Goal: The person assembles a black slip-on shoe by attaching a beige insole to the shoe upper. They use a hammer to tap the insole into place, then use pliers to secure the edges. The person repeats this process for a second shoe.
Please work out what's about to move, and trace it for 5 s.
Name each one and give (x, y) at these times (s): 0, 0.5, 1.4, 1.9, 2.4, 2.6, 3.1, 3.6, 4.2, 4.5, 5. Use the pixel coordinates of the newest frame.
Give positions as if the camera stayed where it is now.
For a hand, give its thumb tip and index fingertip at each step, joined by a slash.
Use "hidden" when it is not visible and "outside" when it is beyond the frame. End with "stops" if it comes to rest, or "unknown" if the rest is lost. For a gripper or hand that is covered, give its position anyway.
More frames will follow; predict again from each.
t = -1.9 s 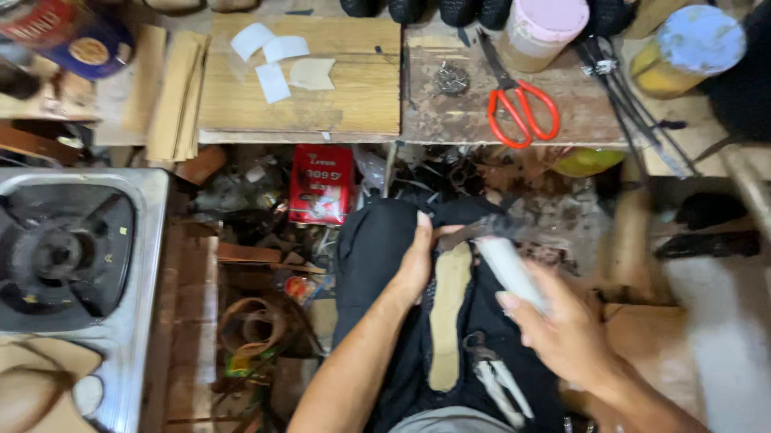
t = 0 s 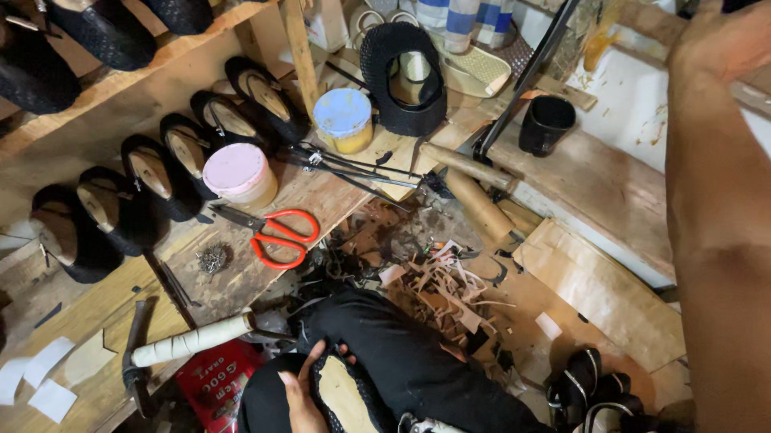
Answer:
pliers with white wrapped handles: (424, 426) (424, 426) (419, 428) (432, 416) (455, 388) (421, 409) (423, 428) (443, 417) (384, 423) outside outside
black slip-on shoe with beige insole: (345, 397) (341, 399) (338, 408) outside outside outside outside outside outside outside outside
left hand: (276, 371)/(322, 336) (272, 378)/(317, 343) (318, 365)/(312, 361) (317, 406)/(303, 373) (350, 420)/(333, 390) (354, 430)/(334, 400) outside/(346, 411) outside/(376, 409) outside (304, 429)/(262, 406) outside

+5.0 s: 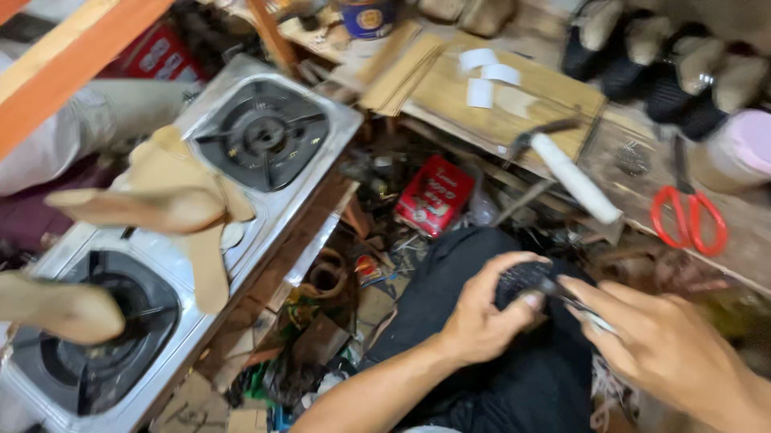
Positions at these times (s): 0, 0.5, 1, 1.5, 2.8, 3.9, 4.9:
pliers with white wrapped handles: (582, 312) (552, 308) (555, 351) (569, 357) (562, 358) (535, 363) (551, 400)
black slip-on shoe with beige insole: (524, 289) (519, 294) (519, 313) (532, 318) (526, 317) (532, 315) (534, 331)
left hand: (533, 299)/(531, 259) (502, 275)/(520, 257) (514, 314)/(527, 285) (526, 333)/(542, 290) (528, 327)/(538, 297) (527, 323)/(535, 292) (523, 362)/(532, 320)
right hand: (580, 325)/(564, 279) (562, 329)/(544, 278) (549, 366)/(538, 344) (579, 384)/(562, 313) (562, 376)/(559, 323) (534, 377)/(547, 328) (549, 417)/(531, 386)

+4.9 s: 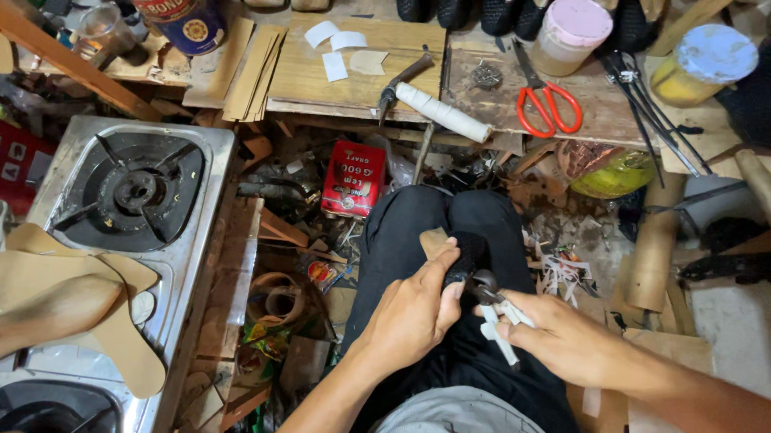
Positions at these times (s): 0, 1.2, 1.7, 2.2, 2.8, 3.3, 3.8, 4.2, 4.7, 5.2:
pliers with white wrapped handles: (498, 312) (482, 298) (471, 297) (463, 305) (494, 317) (491, 305) (472, 299) (474, 319) (484, 303) (469, 305)
left hand: (456, 290)/(451, 251) (444, 274)/(446, 241) (441, 268)/(438, 238) (429, 277)/(431, 244) (448, 301)/(446, 261) (447, 295)/(444, 256) (439, 276)/(441, 242) (433, 290)/(434, 249) (440, 287)/(441, 245) (436, 280)/(443, 245)
right hand: (500, 326)/(479, 308) (491, 313)/(470, 263) (478, 314)/(465, 265) (468, 323)/(458, 275) (501, 329)/(486, 324) (486, 314)/(464, 286) (477, 311)/(466, 275) (474, 328)/(460, 331) (477, 315)/(474, 321) (471, 315)/(465, 293)

